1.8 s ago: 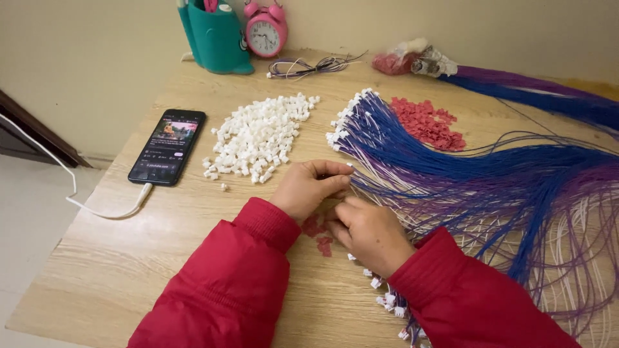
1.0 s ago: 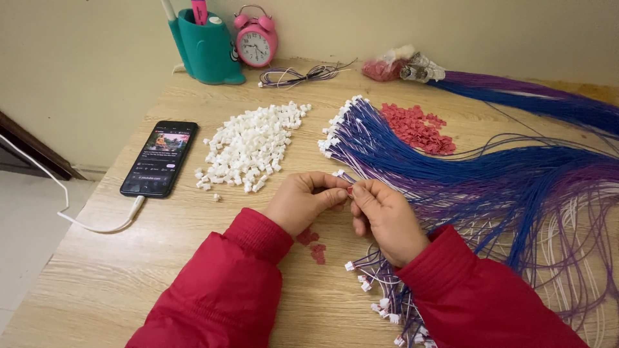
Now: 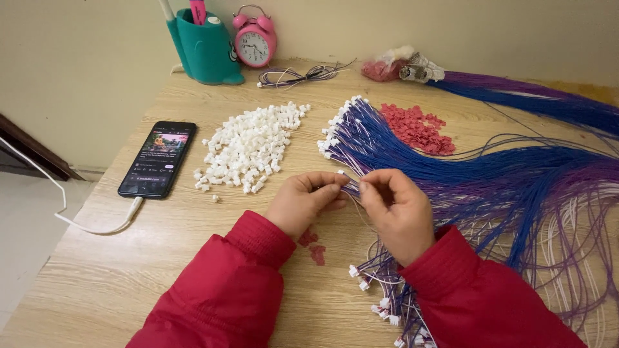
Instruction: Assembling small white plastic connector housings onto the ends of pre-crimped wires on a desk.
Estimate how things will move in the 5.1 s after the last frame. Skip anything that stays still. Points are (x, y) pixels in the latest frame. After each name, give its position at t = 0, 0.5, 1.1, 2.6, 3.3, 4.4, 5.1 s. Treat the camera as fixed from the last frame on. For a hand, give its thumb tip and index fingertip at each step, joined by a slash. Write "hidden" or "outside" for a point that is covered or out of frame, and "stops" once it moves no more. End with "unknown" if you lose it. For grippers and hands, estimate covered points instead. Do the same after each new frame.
blue, purple and white wire set: (352, 190) (351, 191) (353, 189) (364, 200) stops
left hand: (338, 189)/(345, 181) (348, 189)/(349, 183) (346, 187)/(348, 188) (340, 187)/(337, 173) (344, 184)/(347, 179) (341, 183)/(340, 173) (341, 184)/(341, 168)
right hand: (363, 186)/(361, 181) (356, 188)/(355, 190) (351, 198)/(348, 182) stops

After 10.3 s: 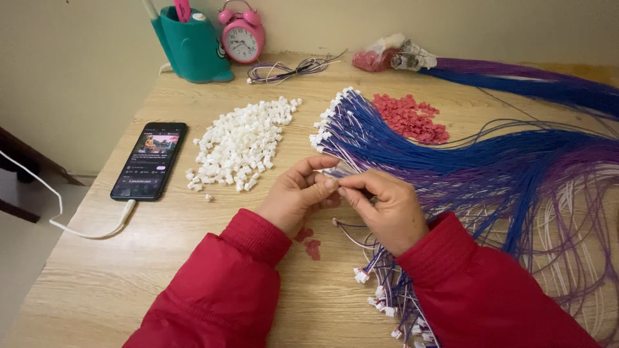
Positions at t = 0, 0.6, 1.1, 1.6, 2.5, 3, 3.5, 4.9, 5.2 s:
blue, purple and white wire set: (362, 193) (363, 198) (369, 247) (392, 286) hidden hidden hidden hidden hidden
white connector housing: (336, 188) (332, 196) (346, 235) (381, 281) hidden hidden hidden hidden hidden
blue, purple and white wire set: hidden hidden hidden (343, 190) (340, 180) (343, 183) (347, 180) (359, 188) (360, 189)
left hand: (338, 181)/(337, 162) (326, 177)/(330, 159) (323, 188)/(330, 174) (318, 186)/(324, 180) (317, 174)/(326, 169) (319, 176)/(329, 168) (344, 186)/(343, 180) (331, 179)/(336, 168) (331, 179)/(335, 175)
right hand: (343, 188)/(336, 182) (342, 196)/(337, 193) (342, 224)/(349, 237) (337, 236)/(341, 225) (320, 217)/(330, 214) (334, 203)/(334, 204) (352, 173)/(347, 185) (345, 186)/(338, 178) (344, 185)/(339, 177)

